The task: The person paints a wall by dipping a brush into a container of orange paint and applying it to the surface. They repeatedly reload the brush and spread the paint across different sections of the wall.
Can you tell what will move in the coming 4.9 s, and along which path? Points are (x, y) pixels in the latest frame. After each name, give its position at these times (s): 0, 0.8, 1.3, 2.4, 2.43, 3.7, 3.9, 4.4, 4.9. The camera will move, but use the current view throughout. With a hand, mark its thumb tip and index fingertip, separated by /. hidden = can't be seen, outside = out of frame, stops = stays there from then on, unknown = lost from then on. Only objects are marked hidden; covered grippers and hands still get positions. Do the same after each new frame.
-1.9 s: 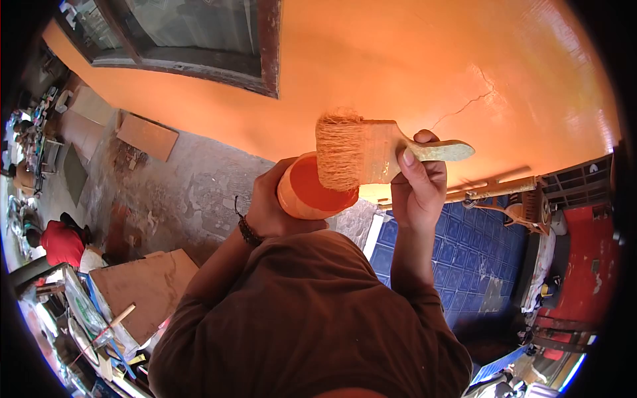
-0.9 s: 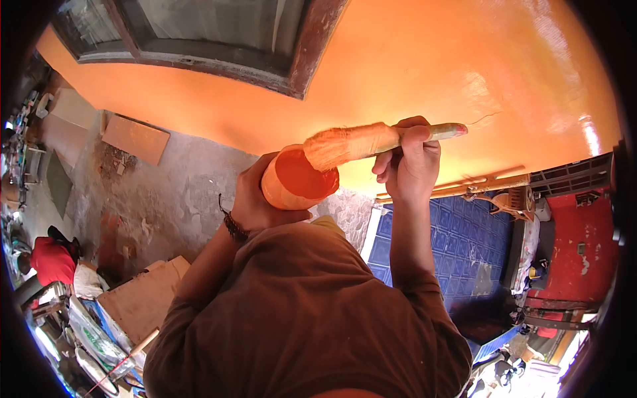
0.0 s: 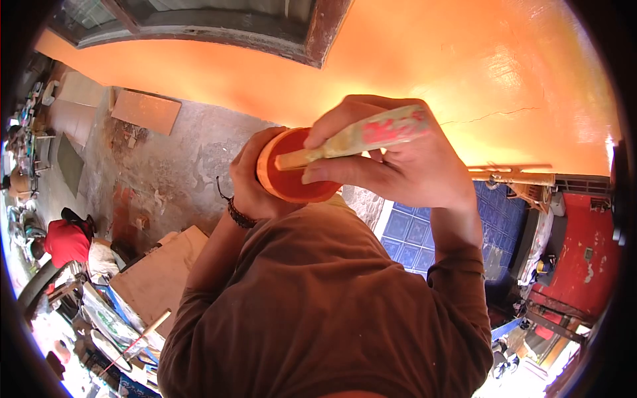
wide wooden-handled paintbrush: (323, 152) (291, 137) (281, 135) (308, 85) (317, 80) hidden hidden hidden hidden
orange plastic paint container: (292, 169) (267, 144) (261, 129) (267, 144) (269, 143) (327, 38) outside outside outside
left hand: (315, 185)/(286, 128) (296, 181)/(269, 111) (287, 169)/(263, 101) (289, 177)/(269, 106) (290, 177)/(270, 106) (352, 64)/(350, 35) (360, 29)/(351, 4) outside outside
right hand: (328, 168)/(324, 147) (303, 159)/(277, 119) (297, 159)/(278, 131) (322, 34)/(320, 48) (337, 24)/(331, 41) unknown

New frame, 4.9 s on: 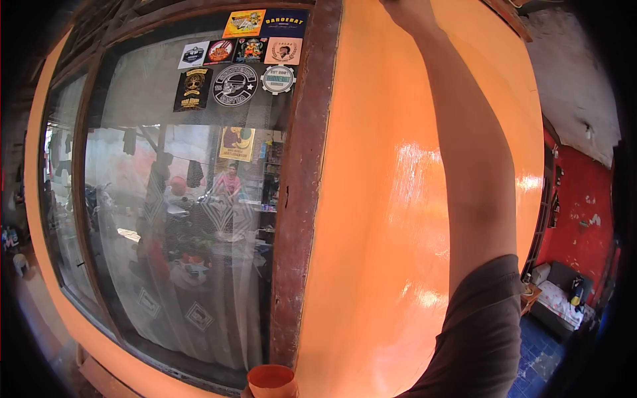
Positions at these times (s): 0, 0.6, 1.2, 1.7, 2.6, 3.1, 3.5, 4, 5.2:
wide wooden-handled paintbrush: (379, 13) outside (370, 30) (381, 42) (351, 186) (366, 179) (381, 57) (357, 127) (340, 261)
orange plastic paint container: (272, 382) (273, 387) (273, 397) outside outside outside outside outside outside
left hand: (293, 389)/(282, 372) (289, 397)/(277, 379) outside/(275, 386) outside outside outside outside outside outside
right hand: outside outside (371, 27)/(364, 20) (385, 63)/(377, 42) (366, 202)/(349, 189) (372, 175)/(366, 154) (376, 49)/(375, 41) (364, 142)/(352, 124) (345, 271)/(335, 264)

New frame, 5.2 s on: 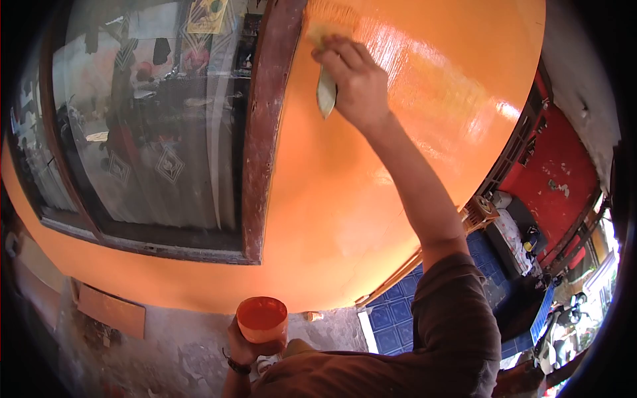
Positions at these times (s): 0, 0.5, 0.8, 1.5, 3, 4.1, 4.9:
wide wooden-handled paintbrush: (327, 52) (337, 67) (324, 115) (303, 197) (308, 168) (342, 125) (311, 154)
orange plastic paint container: (263, 322) (254, 331) (251, 333) (258, 336) (257, 332) (257, 332) (245, 342)
left hand: (281, 337)/(258, 307) (275, 348)/(248, 316) (274, 349)/(248, 316) (280, 355)/(256, 323) (278, 351)/(254, 320) (278, 351)/(258, 321) (269, 362)/(247, 329)
right hand: (331, 66)/(322, 53) (340, 70)/(339, 60) outside (313, 198)/(303, 192) (311, 171)/(307, 166) (334, 117)/(326, 113) (310, 161)/(305, 156)

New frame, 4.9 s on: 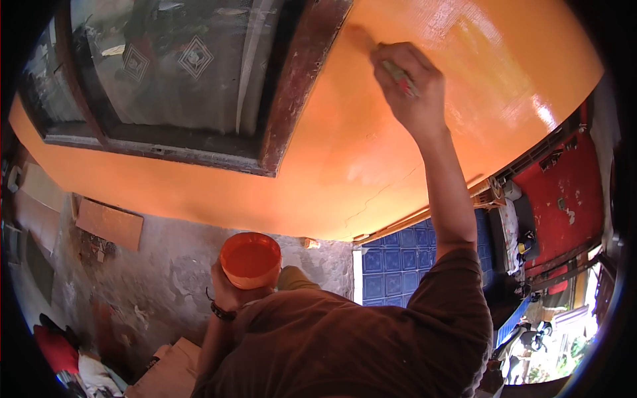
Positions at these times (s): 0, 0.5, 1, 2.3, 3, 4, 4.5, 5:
wide wooden-handled paintbrush: (381, 58) (316, 174) (373, 97) (303, 168) (307, 165) (307, 195) (312, 182) (305, 260)
orange plastic paint container: (251, 262) (248, 267) (256, 269) (251, 278) (239, 269) (237, 275) (250, 267) (254, 277)
left hand: (274, 289)/(255, 247) (273, 296)/(249, 251) (277, 296)/(257, 254) (272, 303)/(248, 265) (261, 289)/(238, 258) (255, 300)/(224, 268) (268, 296)/(242, 258) (265, 289)/(249, 261)
right hand: (377, 65)/(374, 58) (319, 179)/(315, 175) (367, 115)/(363, 110) (307, 173)/(303, 174) (303, 179)/(301, 177) (307, 202)/(306, 200) (308, 194)/(307, 193) (300, 251)/(303, 251)

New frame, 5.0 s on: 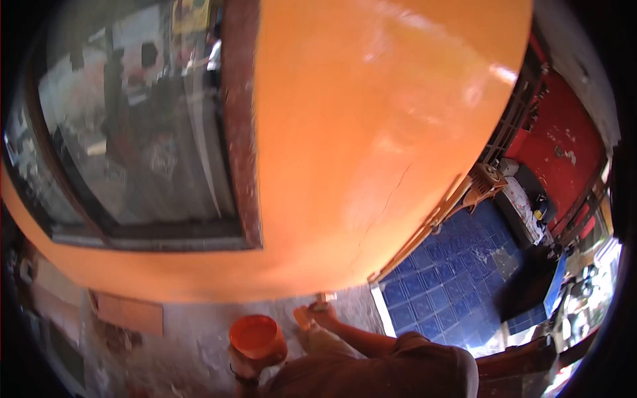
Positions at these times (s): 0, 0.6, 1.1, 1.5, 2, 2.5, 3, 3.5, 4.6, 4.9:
wide wooden-handled paintbrush: (312, 314) (317, 312) (366, 313) (383, 306) (384, 327) (378, 333) (359, 329) (392, 301) (387, 288) (369, 294)
orange plastic paint container: (257, 339) (292, 323) (341, 321) (368, 320) (342, 345) (300, 357) (287, 348) (337, 322) (354, 309) (344, 311)
left hand: (267, 347)/(251, 326) (318, 332)/(296, 311) (352, 326)/(336, 307) (385, 337)/(352, 306) (360, 362)/(327, 338) (318, 377)/(291, 351) (307, 368)/(287, 341) (354, 339)/(326, 314) (366, 326)/(345, 289) (358, 327)/(338, 290)
right hand: (304, 308)/(308, 307) (318, 305)/(321, 300) (366, 306)/(364, 305) (387, 302)/(386, 300) (389, 322)/(387, 320) (381, 329)/(382, 326) (363, 325)/(365, 322) (395, 297)/(395, 294) (388, 293)/(390, 282) (366, 301)/(367, 296)

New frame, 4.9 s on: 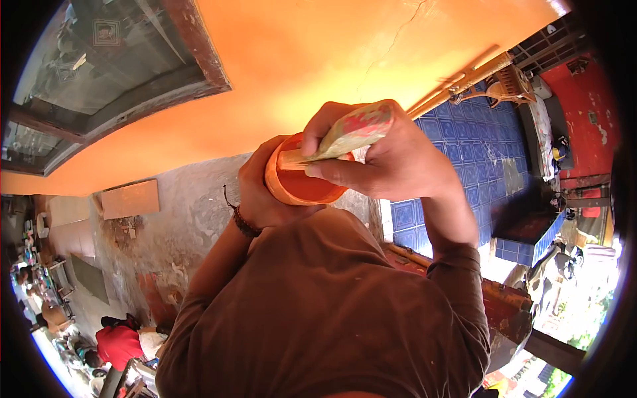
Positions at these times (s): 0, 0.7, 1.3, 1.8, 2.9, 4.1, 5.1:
wide wooden-handled paintbrush: (323, 149) (331, 148) (287, 110) (378, 80) (467, 78) (467, 77) (456, 78)
orange plastic paint container: (302, 173) (293, 145) (268, 156) (285, 148) (320, 99) (313, 94) (297, 106)
left hand: (320, 201)/(295, 138) (318, 183)/(297, 115) (287, 185)/(264, 121) (302, 178)/(288, 131) (334, 107)/(308, 82) (328, 98)/(307, 79) (311, 116)/(289, 101)
right hand: (318, 163)/(319, 152) (338, 163)/(323, 139) (290, 111)/(287, 84) (395, 76)/(396, 73) (467, 76)/(469, 79) (462, 74)/(467, 74) (453, 76)/(457, 76)

